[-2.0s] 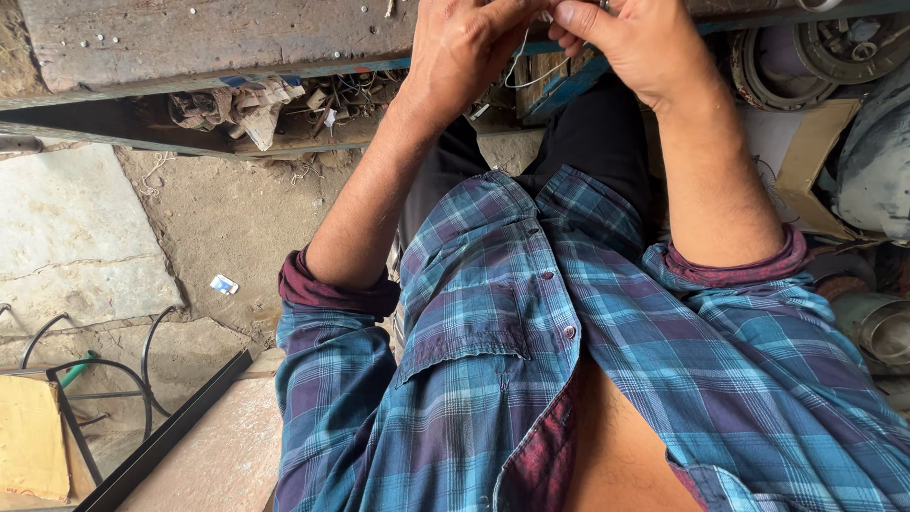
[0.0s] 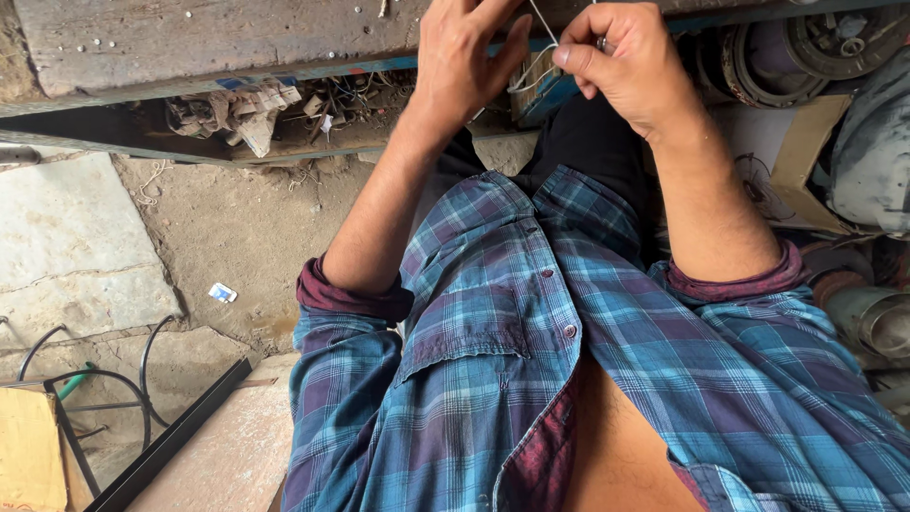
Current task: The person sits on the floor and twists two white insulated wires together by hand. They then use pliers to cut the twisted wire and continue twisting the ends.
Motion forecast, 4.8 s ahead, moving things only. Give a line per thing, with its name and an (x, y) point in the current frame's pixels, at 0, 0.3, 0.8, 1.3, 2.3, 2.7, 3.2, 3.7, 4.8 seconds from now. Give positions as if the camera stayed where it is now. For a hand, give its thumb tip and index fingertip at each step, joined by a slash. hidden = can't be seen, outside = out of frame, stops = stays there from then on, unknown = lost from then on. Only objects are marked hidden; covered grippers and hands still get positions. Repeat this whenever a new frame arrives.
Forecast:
white lead wire of the stator: (542, 21) (546, 26) (555, 28) (559, 12) (535, 10) (535, 28) (514, 17) stops
long white insulated wire: (532, 81) (541, 89) (540, 62) (555, 75) (555, 74) (518, 81) (531, 75) (521, 98) (596, 43)
left hand: (529, 24)/outside (545, 53)/(545, 4) (543, 32)/(536, 26) (552, 27)/(538, 27) (521, 30)/(515, 31) (479, 87)/(480, 88) (462, 120)/(461, 119) (464, 125)/(465, 125) (517, 18)/(512, 13)
right hand: (555, 52)/(562, 54) (559, 43)/(564, 44) (579, 23)/(582, 52) (583, 13)/outside (578, 24)/(585, 23) (544, 61)/(554, 50) unknown

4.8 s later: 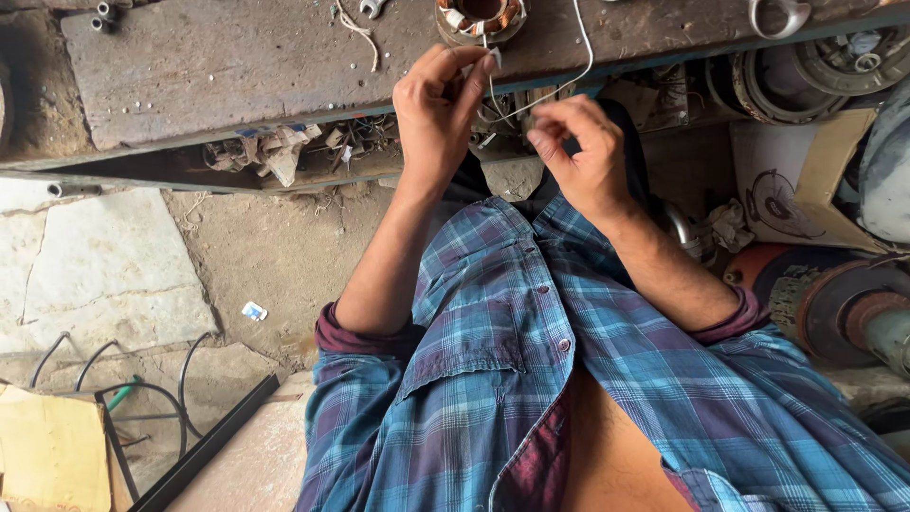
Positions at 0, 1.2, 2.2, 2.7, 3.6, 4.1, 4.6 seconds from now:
white lead wire of the stator: (489, 64) (494, 54) (486, 53) (494, 47) (497, 26) (480, 31) (484, 24)
long white insulated wire: (569, 82) (582, 68) (588, 64) (581, 69) (599, 54) (586, 39) (587, 31)
left hand: (493, 65)/(488, 60) (474, 106)/(470, 107) (479, 94)/(479, 85) (486, 55)/(485, 40) (518, 94)/(519, 82) (513, 73)/(510, 68) (516, 70)/(512, 67)
right hand: (530, 132)/(535, 117) (506, 116)/(515, 113) (486, 78)/(487, 69) (474, 86)/(470, 83) (543, 136)/(558, 90) (542, 78)/(546, 69) (538, 74)/(543, 70)

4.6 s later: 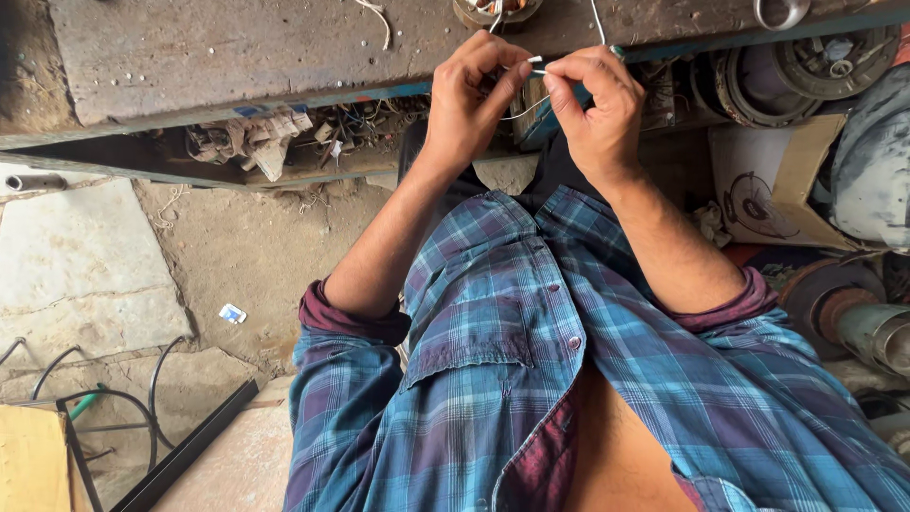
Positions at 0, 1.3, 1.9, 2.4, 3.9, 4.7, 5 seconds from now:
white lead wire of the stator: (496, 23) (501, 35) (497, 29) (497, 23) (524, 51) (534, 35) (529, 31)
long white insulated wire: (600, 36) (533, 121) stops
left hand: (527, 71)/(523, 68) (533, 90)/(523, 86) (534, 77)/(533, 64) (530, 72)/(530, 62) (509, 41)/(507, 27) (513, 43)/(508, 30) (519, 58)/(518, 42)
right hand: (548, 77)/(555, 72) (538, 83)/(542, 75) (556, 69)/(559, 65) (537, 73)/(546, 66) (534, 53)/(540, 30) (559, 43)/(554, 49) (533, 33)/(531, 24)

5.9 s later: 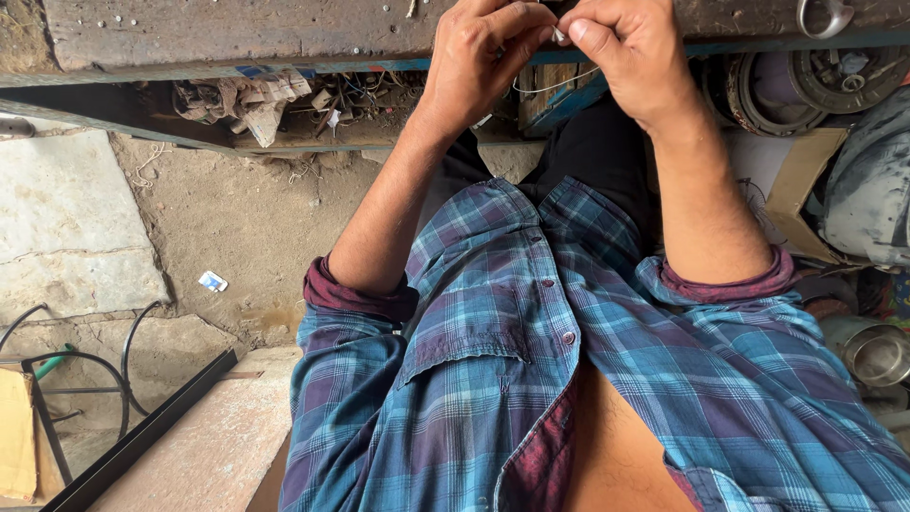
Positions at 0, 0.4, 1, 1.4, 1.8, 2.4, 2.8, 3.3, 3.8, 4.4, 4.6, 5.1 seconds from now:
white lead wire of the stator: (559, 31) (554, 32) (551, 31) (552, 39) (554, 30) (562, 26) (564, 8) (539, 5) (545, 26) (545, 22) (542, 24) (526, 35)
long white insulated wire: (557, 85) (559, 93) (557, 92) (559, 99) (541, 99) (538, 97) outside outside outside outside outside outside
left hand: (549, 30)/(548, 22) (551, 35)/(549, 26) (547, 37)/(552, 17) (544, 41)/(544, 31) (550, 42)/(542, 32) (547, 25)/(537, 23) (539, 21)/(547, 1) (541, 39)/(544, 23) (533, 55)/(533, 38) (539, 31)/(533, 18) (540, 29)/(533, 16) (516, 67)/(512, 56)
right hand: (574, 31)/(565, 36) (556, 38)/(559, 39) (552, 40)/(561, 31) (554, 45)/(563, 42) (559, 24)/(569, 27) (567, 23)/(571, 22) (560, 26)/(561, 22) (555, 24)/(561, 22) (545, 40)/(552, 32) (544, 41)/(553, 34) (540, 50)/(552, 29) (547, 64)/(567, 17)

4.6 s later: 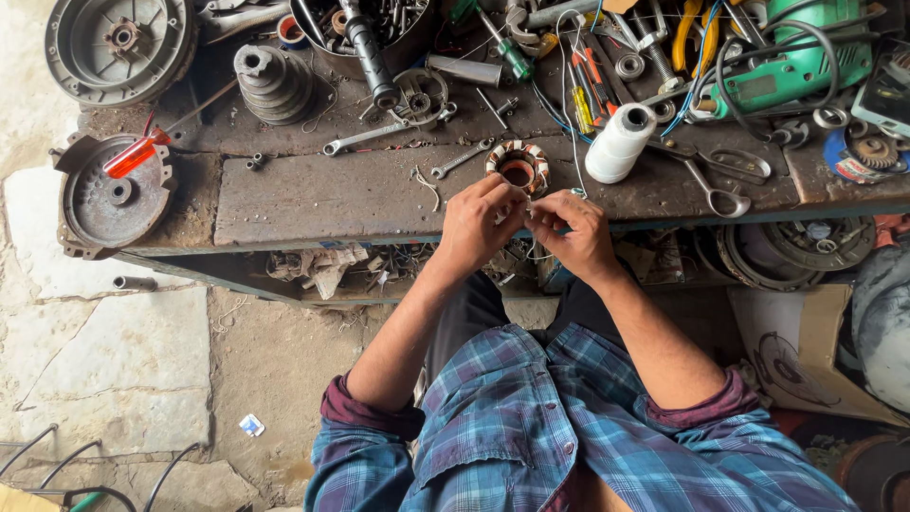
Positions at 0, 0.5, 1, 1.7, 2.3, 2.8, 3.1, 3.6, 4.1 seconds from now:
white lead wire of the stator: (528, 205) (516, 212) (515, 225) (520, 220) stops
long white insulated wire: (580, 174) (581, 190) (592, 223) (590, 223) (592, 220) (587, 222) (587, 223) (587, 223) (582, 217)
left hand: (525, 208)/(520, 201) (511, 230)/(507, 224) (502, 253)/(500, 255) (504, 247)/(504, 244) (514, 250)/(514, 248) (505, 246)/(516, 250) (509, 241)/(522, 246) (516, 253)/(517, 255) (518, 245)/(529, 240)
right hand: (529, 220)/(535, 207) (535, 228)/(546, 199) (533, 260)/(541, 240) (517, 252)/(514, 250) (519, 263)/(517, 261) (527, 262)/(526, 260) (531, 260)/(530, 257) (531, 260)/(532, 257) (533, 268)/(533, 267)

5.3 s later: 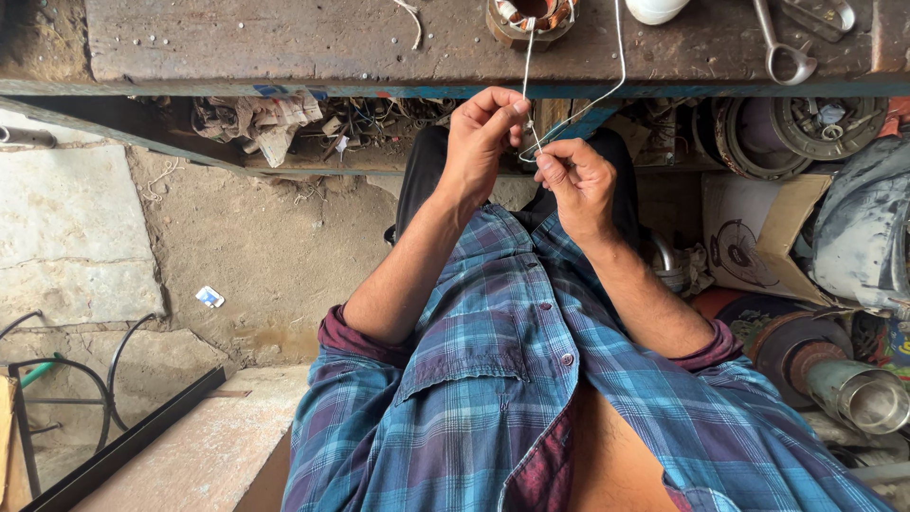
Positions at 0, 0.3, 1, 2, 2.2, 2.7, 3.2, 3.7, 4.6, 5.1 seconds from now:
white lead wire of the stator: (528, 68) (523, 66) (531, 78) (537, 60) (536, 59) (554, 57) (566, 65) (554, 62) (543, 47) (548, 57)
left hand: (523, 102)/(523, 105) (518, 104)/(521, 104) (527, 136)/(536, 136) (503, 140)/(506, 153) (515, 145)/(516, 160) (518, 144)/(516, 159) (525, 141)/(526, 146) (561, 107)/(557, 97) (567, 111)/(564, 98) (570, 113)/(570, 99)
right hand: (541, 158)/(541, 158) (538, 164)/(540, 167) (532, 166)/(531, 165) (549, 81)/(535, 92) (540, 84)/(531, 93) (563, 73)/(551, 79) (583, 105)/(576, 99) (569, 109)/(574, 100) (573, 113)/(587, 99) (573, 114)/(585, 96)

